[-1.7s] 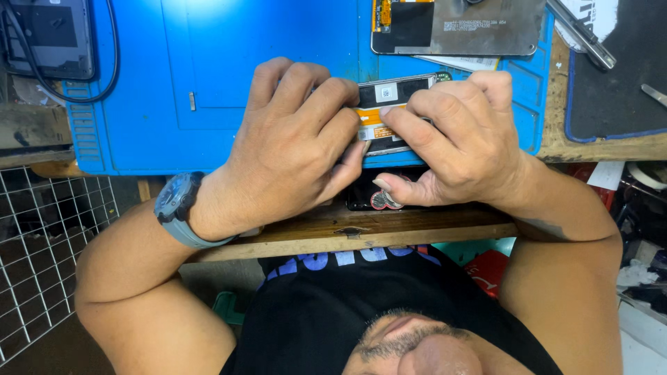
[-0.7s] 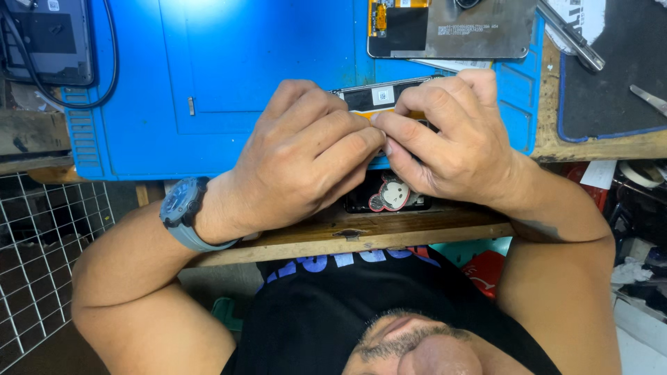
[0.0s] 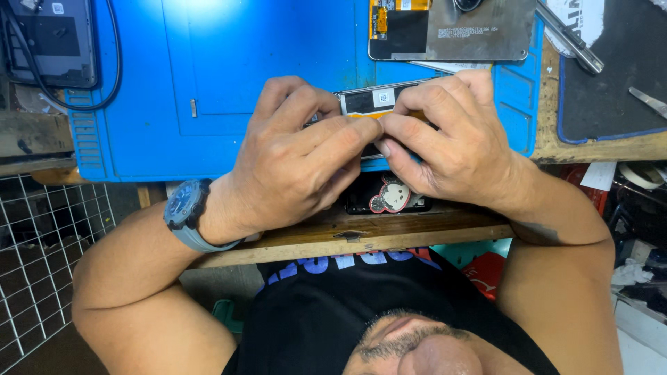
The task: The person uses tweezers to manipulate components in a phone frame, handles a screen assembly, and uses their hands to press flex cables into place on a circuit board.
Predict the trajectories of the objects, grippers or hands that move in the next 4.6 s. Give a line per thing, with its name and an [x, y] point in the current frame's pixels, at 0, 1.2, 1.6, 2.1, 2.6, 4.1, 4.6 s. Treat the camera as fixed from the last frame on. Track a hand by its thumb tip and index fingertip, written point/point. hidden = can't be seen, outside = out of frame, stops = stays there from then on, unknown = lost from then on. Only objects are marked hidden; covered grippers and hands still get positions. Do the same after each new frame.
orange flex cable: hidden [374, 128] [389, 132] hidden hidden [388, 132] [385, 131]
left hand: [356, 151]/[376, 123] [374, 148]/[373, 136] [358, 146]/[376, 128] [352, 151]/[379, 121] [354, 149]/[376, 119] [352, 163]/[374, 133] [352, 164]/[370, 134]
right hand: [385, 140]/[387, 125] [380, 143]/[381, 128] [388, 151]/[398, 119] [388, 140]/[391, 122] [383, 135]/[384, 121] [382, 159]/[382, 140] [383, 159]/[383, 140]

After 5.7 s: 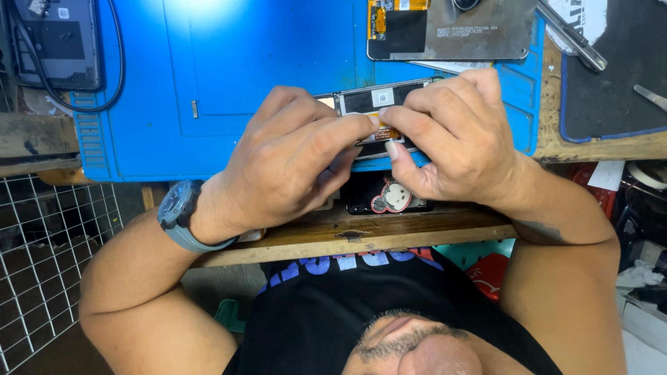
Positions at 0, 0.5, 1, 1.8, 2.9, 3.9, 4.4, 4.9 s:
opened phone frame: [372, 123] [371, 122] [371, 121] [370, 123] [370, 125] [359, 123] stops
orange flex cable: [382, 134] hidden hidden hidden [392, 136] [373, 140] [365, 141] [363, 138]
left hand: [350, 150]/[372, 122] [356, 152]/[380, 129] [353, 153]/[379, 131] [345, 142]/[376, 112] [355, 148]/[383, 119] [348, 142]/[386, 124] [332, 149]/[357, 118] [340, 150]/[333, 138]
right hand: [391, 143]/[389, 113] [385, 143]/[379, 121] [385, 140]/[384, 123] [385, 140]/[389, 123] [411, 130]/[402, 114] [390, 147]/[373, 137] [379, 149]/[378, 132] [377, 148]/[374, 134]

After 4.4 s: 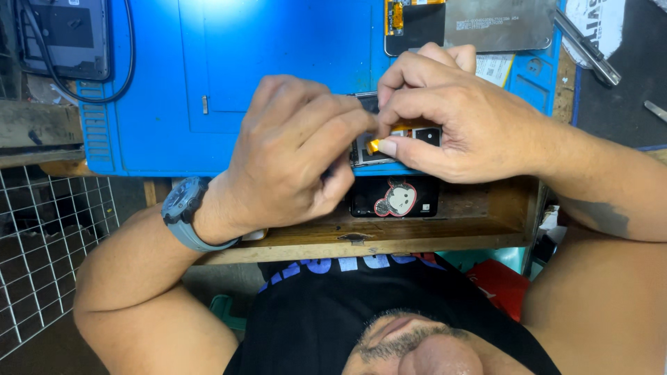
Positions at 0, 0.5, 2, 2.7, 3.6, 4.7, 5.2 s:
orange flex cable: [376, 144] [374, 141] [376, 144] [373, 142] [389, 138] stops
left hand: [343, 151]/[371, 120] [350, 152]/[344, 140] [355, 163]/[350, 142] [367, 159]/[356, 134] [367, 161]/[367, 144] [368, 160]/[371, 143] [371, 164]/[373, 142]
right hand: [390, 152]/[389, 135] [388, 151]/[385, 137] [394, 152]/[388, 138] [386, 153]/[384, 136] [414, 139]/[407, 121] [415, 150]/[412, 136] [416, 149]/[412, 138]

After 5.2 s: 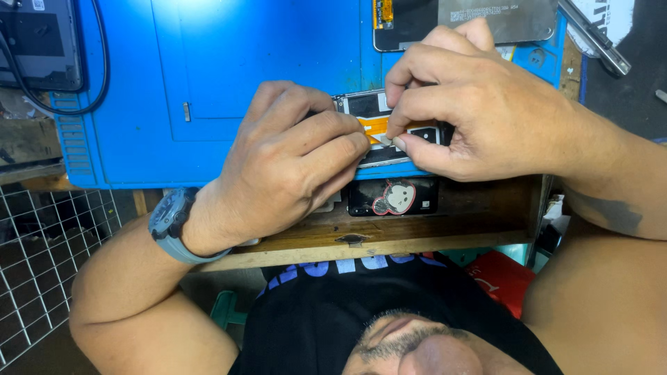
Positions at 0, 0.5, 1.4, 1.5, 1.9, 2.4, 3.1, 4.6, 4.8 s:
opened phone frame: [369, 128] [369, 128] [367, 128] [367, 128] [368, 128] [368, 128] [361, 129] [357, 135] [356, 136]
orange flex cable: [379, 140] [379, 141] [379, 142] [380, 142] [380, 142] [380, 141] [383, 141] [366, 147] [365, 148]
left hand: [360, 164]/[361, 142] [362, 163]/[363, 142] [367, 160]/[364, 142] [367, 160]/[364, 142] [367, 159]/[363, 142] [362, 162]/[360, 143] [357, 164]/[371, 137] [338, 182]/[328, 97] [339, 179]/[328, 102]
right hand: [406, 146]/[402, 134] [407, 152]/[401, 133] [393, 148]/[396, 131] [399, 149]/[397, 129] [398, 146]/[399, 129] [395, 141]/[396, 127] [386, 162]/[377, 137] [378, 160]/[374, 135] [375, 163]/[370, 138]

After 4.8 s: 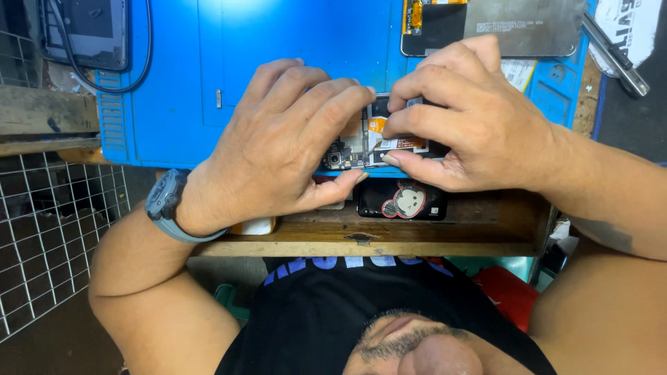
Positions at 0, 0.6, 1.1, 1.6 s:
orange flex cable: [389, 144] [370, 143] [376, 145] [370, 144]
left hand: [361, 172]/[359, 94] [362, 170]/[359, 98] [362, 170]/[360, 102] [362, 177]/[343, 130]
right hand: [397, 159]/[395, 133] [382, 176]/[376, 145] [392, 159]/[388, 137] [379, 180]/[379, 142]

